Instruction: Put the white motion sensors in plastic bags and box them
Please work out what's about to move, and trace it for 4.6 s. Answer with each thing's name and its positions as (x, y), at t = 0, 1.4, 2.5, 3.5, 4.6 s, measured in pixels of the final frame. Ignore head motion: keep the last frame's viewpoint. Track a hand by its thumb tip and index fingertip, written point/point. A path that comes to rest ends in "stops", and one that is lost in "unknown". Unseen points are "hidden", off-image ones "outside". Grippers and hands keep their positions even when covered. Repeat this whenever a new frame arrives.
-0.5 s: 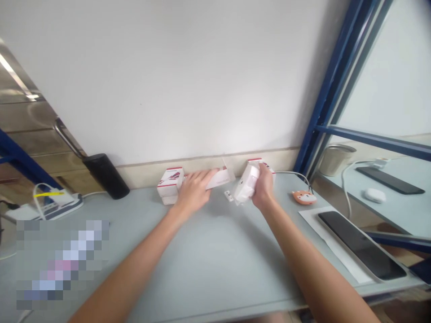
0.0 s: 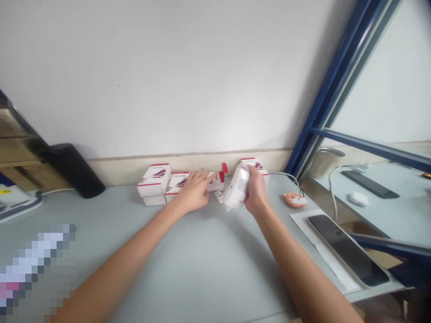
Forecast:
white and red cardboard detector box: (211, 181) (200, 184) stops
white motion sensor: (237, 188) (200, 210) (186, 198) (187, 198) (194, 210)
clear plastic bag: (235, 190) (230, 184) (228, 218) (221, 235) (221, 235)
left hand: (207, 191)/(218, 176) (203, 217)/(193, 211) (185, 200)/(180, 194) (185, 201)/(180, 194) (187, 199)/(204, 200)
right hand: (246, 166)/(245, 172) (241, 166)/(244, 172) (221, 189)/(225, 194) (207, 190)/(204, 195) (210, 183)/(211, 195)

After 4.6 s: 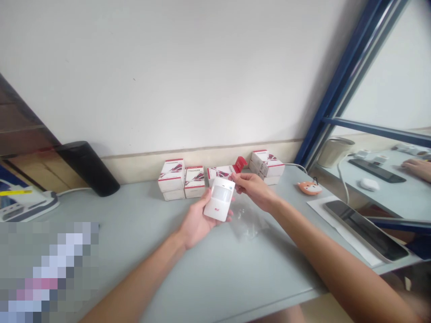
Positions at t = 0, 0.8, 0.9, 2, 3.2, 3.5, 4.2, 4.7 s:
white motion sensor: (220, 199) (222, 208) (222, 207) (214, 201) (208, 194) (211, 194) (220, 204) (217, 199)
clear plastic bag: (249, 223) (249, 223) (249, 223) (249, 223) (249, 215) (244, 174) (239, 170) (234, 171)
left hand: (213, 189)/(227, 190) (215, 199)/(229, 202) (214, 199)/(229, 200) (207, 195)/(216, 190) (199, 193)/(207, 183) (202, 195)/(209, 184) (211, 197)/(222, 196) (208, 195)/(216, 184)
right hand: (233, 172)/(232, 185) (279, 141)/(283, 158) (279, 142)/(280, 157) (240, 171)/(243, 178) (244, 197)/(254, 199) (254, 161)/(257, 169) (251, 158)/(250, 166) (246, 160)/(243, 171)

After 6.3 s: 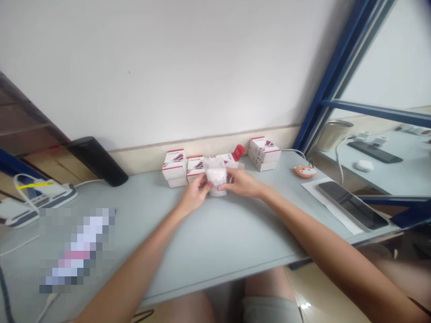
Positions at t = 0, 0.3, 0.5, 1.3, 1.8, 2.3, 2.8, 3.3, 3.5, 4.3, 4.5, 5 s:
white motion sensor: (217, 179) (218, 181) (218, 181) (217, 181) (203, 171) (205, 174) (209, 172) (215, 177) (215, 181) (213, 181) (217, 174) (213, 174)
clear plastic bag: (218, 171) (218, 176) (218, 178) (217, 180) (203, 171) (205, 174) (209, 172) (215, 177) (215, 181) (213, 181) (217, 174) (213, 174)
left hand: (215, 183)/(215, 175) (217, 190)/(217, 181) (218, 194)/(219, 186) (223, 199)/(220, 183) (202, 171)/(206, 167) (204, 173)/(205, 169) (207, 186)/(210, 169) (210, 184)/(212, 173) (215, 188)/(214, 178) (214, 182)/(208, 174) (213, 181)/(206, 169) (202, 174)/(200, 171)
right hand: (217, 190)/(217, 178) (219, 195)/(217, 184) (220, 199)/(218, 188) (221, 201)/(217, 188) (224, 175)/(228, 180) (216, 174)/(217, 171) (226, 178)/(223, 170) (225, 177)/(223, 175) (224, 173)/(224, 176) (226, 169)/(230, 177) (230, 169)/(234, 177) (227, 164)/(230, 175)

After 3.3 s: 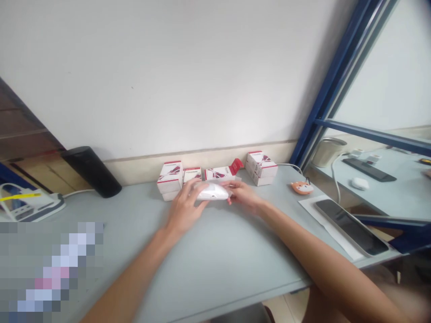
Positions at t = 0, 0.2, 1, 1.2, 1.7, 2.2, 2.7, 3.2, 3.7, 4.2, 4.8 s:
white motion sensor: (212, 191) (212, 195) (209, 195) (215, 189) (210, 188) (217, 183) (212, 185) (200, 200) (212, 192) (256, 158) (267, 160)
clear plastic bag: (212, 191) (212, 195) (209, 195) (215, 189) (210, 188) (215, 183) (210, 185) (200, 200) (212, 192) (256, 158) (267, 160)
left hand: (206, 198)/(209, 187) (212, 203)/(211, 192) (211, 197)/(205, 188) (210, 196)/(203, 183) (199, 188)/(197, 184) (203, 191)/(206, 188) (200, 186)/(203, 198) (190, 181)/(201, 182) (200, 181)/(208, 187) (221, 180)/(224, 174) (209, 172)/(211, 171)
right hand: (222, 191)/(220, 189) (221, 187)/(221, 189) (223, 183)/(227, 191) (227, 183)/(231, 191) (225, 178)/(228, 189) (230, 180)/(231, 185) (227, 181)/(228, 176) (205, 218)/(205, 185) (208, 210)/(206, 180) (248, 161)/(265, 148) (249, 163)/(274, 151)

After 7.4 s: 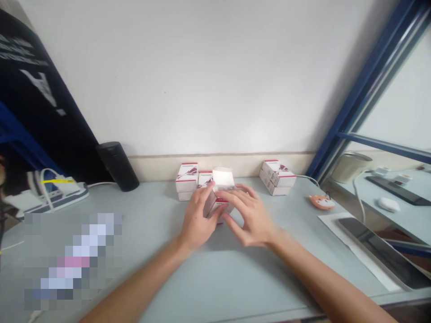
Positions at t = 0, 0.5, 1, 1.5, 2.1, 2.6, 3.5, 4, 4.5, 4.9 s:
white and red cardboard detector box: (222, 199) (226, 206) (228, 209) (228, 208) (228, 208) (229, 207) (227, 208) (226, 207) (228, 206) (230, 209)
white plastic mounting bracket: (247, 194) (247, 194) (251, 192) (254, 191) (256, 177) (232, 191) (226, 198) (227, 192) (229, 194) (231, 197)
small white plastic mount joint: (256, 195) (256, 195) (256, 195) (256, 195) (256, 195) hidden hidden (253, 197) (238, 192) (241, 192)
left hand: (220, 204)/(212, 184) (223, 204)/(208, 193) (226, 207)/(211, 194) (226, 208)/(212, 195) (227, 208)/(214, 195) (230, 213)/(217, 196) (231, 212)/(223, 199) (224, 207)/(223, 193) (227, 211)/(227, 196) (230, 214)/(231, 199)
right hand: (227, 216)/(214, 195) (249, 191)/(244, 179) (248, 193)/(247, 191) (250, 191)/(249, 188) (255, 184)/(256, 174) (246, 195)/(237, 195) (234, 208)/(225, 206) (255, 196)/(254, 194) (244, 191)/(234, 189) (244, 191)/(237, 179)

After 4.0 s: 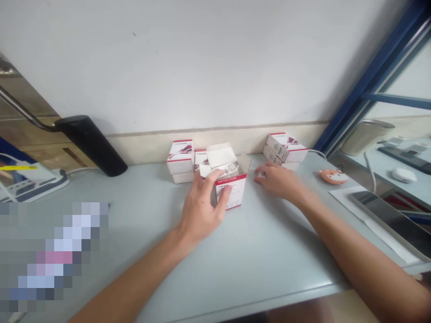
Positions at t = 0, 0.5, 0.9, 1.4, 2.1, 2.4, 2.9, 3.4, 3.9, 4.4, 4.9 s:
white plastic mounting bracket: (230, 170) (232, 172) (234, 175) (233, 173) (232, 173) (227, 160) (225, 167) (227, 169) (226, 169) stops
small white plastic mount joint: (257, 175) (246, 169) (250, 167) (247, 165) hidden hidden hidden hidden hidden hidden hidden
left hand: (226, 188)/(224, 171) (230, 193)/(230, 175) (233, 195)/(234, 178) (231, 193)/(232, 176) (229, 194)/(230, 171) (225, 190)/(232, 165) (221, 191)/(236, 170) (220, 192)/(232, 174) (221, 187)/(234, 172) (223, 190)/(234, 173) (222, 183)/(205, 154)
right hand: (259, 173)/(257, 172) (252, 168)/(239, 165) (251, 168)/(243, 153) (248, 170)/(247, 161) (253, 176)/(243, 171) (243, 176)/(233, 166) (239, 177)/(237, 162) (238, 180)/(237, 175) (241, 180)/(239, 177) (240, 179)/(239, 177) (238, 177)/(237, 161)

